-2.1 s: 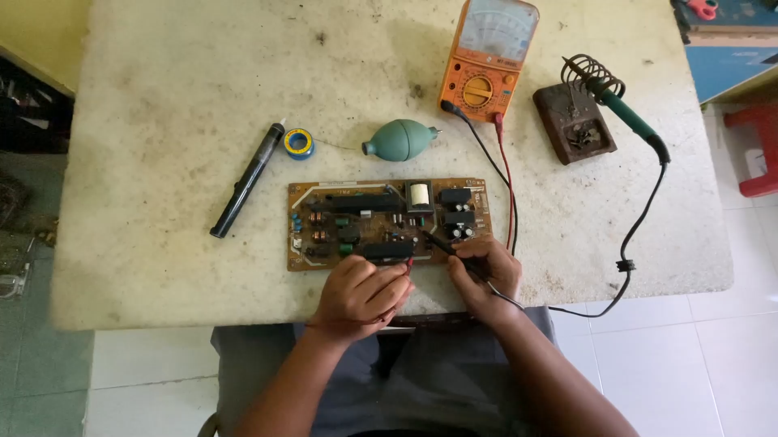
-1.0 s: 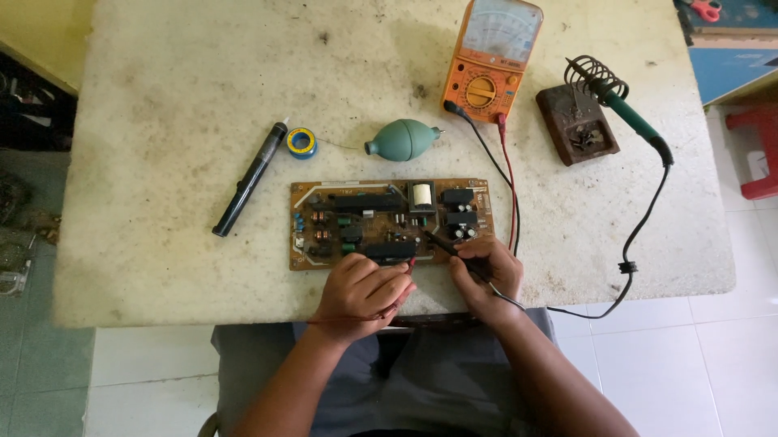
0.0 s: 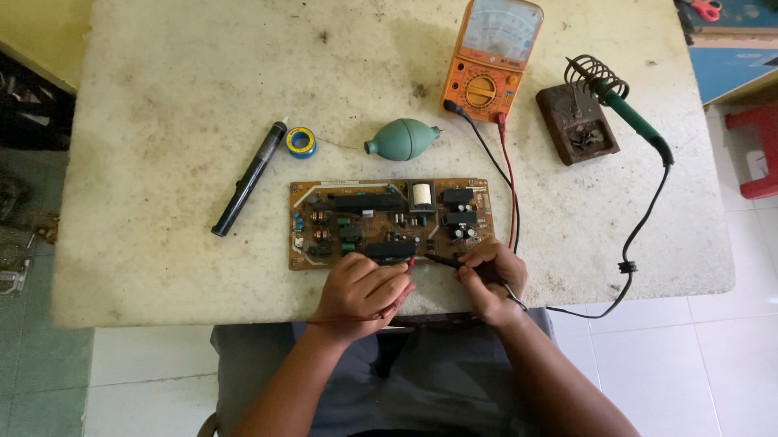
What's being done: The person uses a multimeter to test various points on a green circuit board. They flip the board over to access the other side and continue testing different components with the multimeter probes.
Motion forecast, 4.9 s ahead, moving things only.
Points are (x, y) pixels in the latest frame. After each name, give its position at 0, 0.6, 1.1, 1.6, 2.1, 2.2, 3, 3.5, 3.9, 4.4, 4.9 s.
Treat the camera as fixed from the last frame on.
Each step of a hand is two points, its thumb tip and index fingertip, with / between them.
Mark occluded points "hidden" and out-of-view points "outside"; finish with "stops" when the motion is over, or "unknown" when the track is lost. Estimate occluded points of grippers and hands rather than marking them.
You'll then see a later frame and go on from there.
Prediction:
left hand: (409, 280)/(409, 281) (409, 281)/(409, 280) (409, 283)/(410, 280) (411, 281)/(410, 278) (411, 280)/(408, 279) (411, 281)/(408, 280) (411, 280)/(407, 279) (412, 280)/(409, 278) (412, 281)/(410, 279) (414, 294)/(429, 277) (416, 284)/(427, 268)

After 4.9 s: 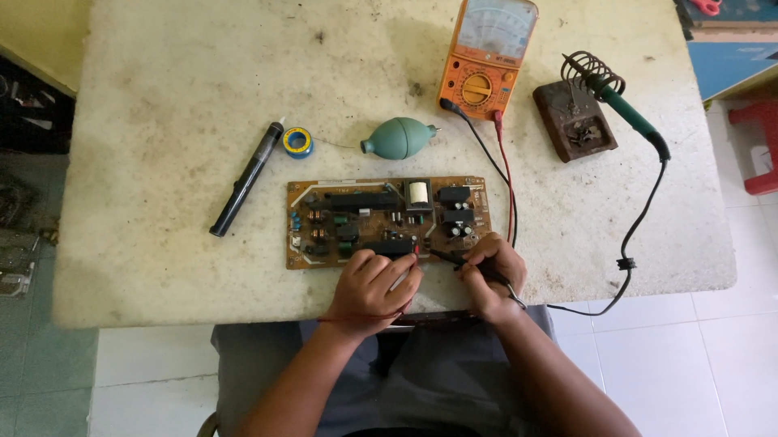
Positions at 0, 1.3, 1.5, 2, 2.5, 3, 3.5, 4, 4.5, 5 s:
red multimeter probe: (412, 272) (413, 272) (413, 272) (412, 272) (259, 233) (253, 229) (255, 228) (258, 229) (258, 229) (249, 233)
black multimeter probe: (464, 263) (459, 258) (459, 258) (459, 257) (458, 257) (457, 257) (457, 258) (458, 257) (529, 226) (565, 239)
left hand: (412, 282)/(424, 267) (412, 277)/(423, 267) (413, 278)/(422, 268) (411, 278)/(421, 268) (272, 219)/(266, 221) (266, 212)/(265, 218) (271, 212)/(269, 218) (272, 214)/(269, 219) (271, 213)/(269, 218) (256, 222)/(266, 230)
right hand: (467, 262)/(476, 267) (456, 257)/(460, 262) (455, 258)/(460, 263) (453, 258)/(461, 262) (455, 257)/(462, 263) (455, 257)/(462, 263) (455, 258)/(461, 263) (456, 258)/(461, 263) (539, 234)/(543, 239) (577, 227)/(571, 219)

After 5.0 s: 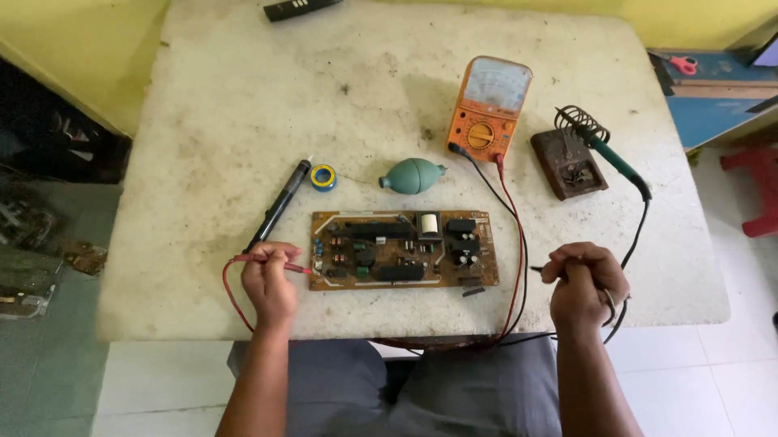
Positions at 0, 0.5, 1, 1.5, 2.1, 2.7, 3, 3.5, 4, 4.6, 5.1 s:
green and brown circuit board: (402, 249) (397, 246) (407, 263) (416, 219) (409, 248) (411, 256) stops
red multimeter probe: (275, 262) (278, 235) (285, 234) (282, 242) (287, 267) (271, 286) (288, 299) (347, 273) (349, 278) (371, 271) (403, 258)
black multimeter probe: (559, 272) (508, 253) (528, 247) (546, 233) (534, 278) (576, 277) (563, 280) (471, 239) (481, 254) (541, 249) (527, 259)
left hand: (281, 253)/(290, 260) (295, 245)/(295, 222) (325, 236)/(318, 234) (317, 230)/(325, 220) (322, 276)/(313, 269) (288, 268)/(298, 258) (268, 274)/(296, 246) (372, 262)/(373, 253) (372, 264)/(373, 257) (397, 266)/(395, 256) (428, 256)/(430, 242)
right hand: (569, 261)/(563, 254) (489, 258)/(495, 226) (496, 247)/(498, 240) (522, 222)/(516, 211) (506, 270)/(508, 256) (554, 253)/(540, 244) (604, 268)/(585, 259) (460, 245)/(466, 240) (471, 255)/(472, 252) (541, 258)/(548, 252) (524, 265)/(535, 263)

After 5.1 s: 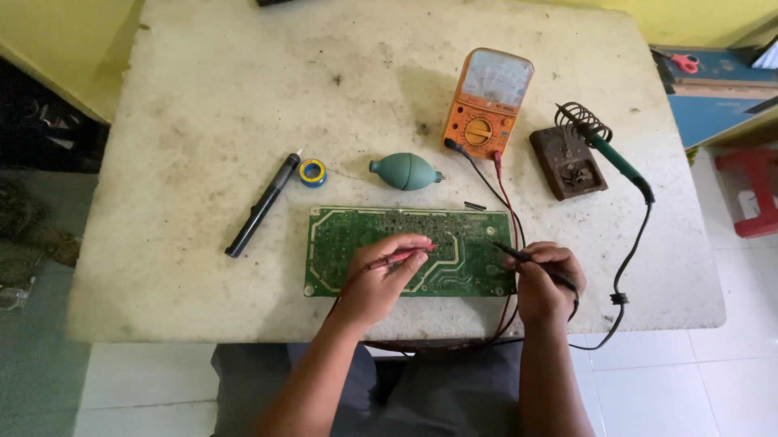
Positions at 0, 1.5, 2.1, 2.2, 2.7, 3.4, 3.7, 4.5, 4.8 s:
red multimeter probe: (399, 256) (417, 262) (413, 259) stops
black multimeter probe: (528, 259) (508, 272) (503, 273) (503, 274) (502, 273) (502, 272) stops
left hand: (425, 255)/(427, 240) (444, 260)/(448, 248) (438, 257)/(444, 245) stops
right hand: (524, 265)/(536, 264) (506, 271)/(517, 279) (499, 272)/(510, 277) (498, 273)/(510, 278) (499, 271)/(509, 277) stops

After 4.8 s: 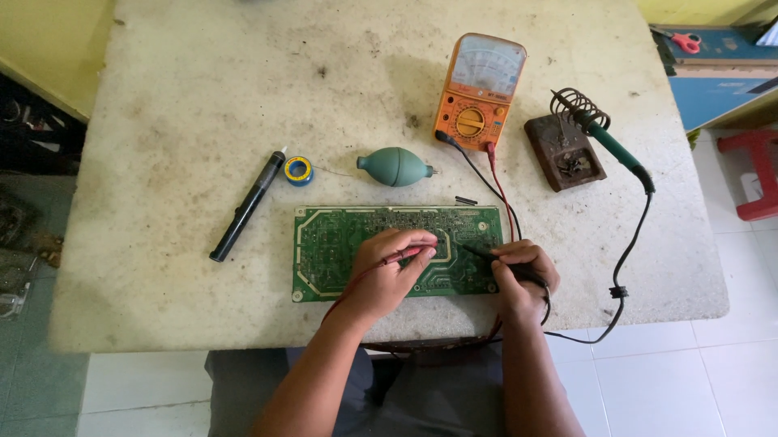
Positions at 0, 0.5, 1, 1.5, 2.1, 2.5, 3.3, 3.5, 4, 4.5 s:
black multimeter probe: (498, 260) (496, 260) (495, 260) (497, 260) (497, 259) (506, 264) (469, 273) stops
right hand: (494, 261)/(505, 265) (494, 262)/(503, 264) (493, 260)/(502, 264) (493, 261)/(503, 264) (493, 261)/(502, 262) (501, 263)/(509, 268) (464, 271)/(467, 279) stops

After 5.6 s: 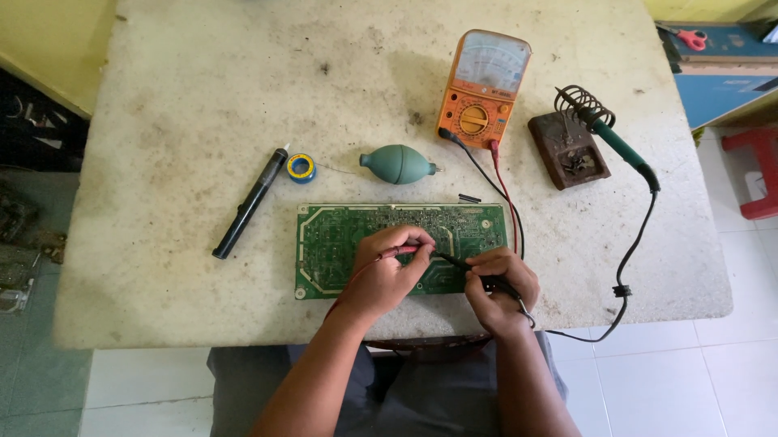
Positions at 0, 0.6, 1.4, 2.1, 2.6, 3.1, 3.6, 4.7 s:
left hand: (432, 246)/(433, 244) (432, 247)/(433, 245) (413, 240)/(416, 237) stops

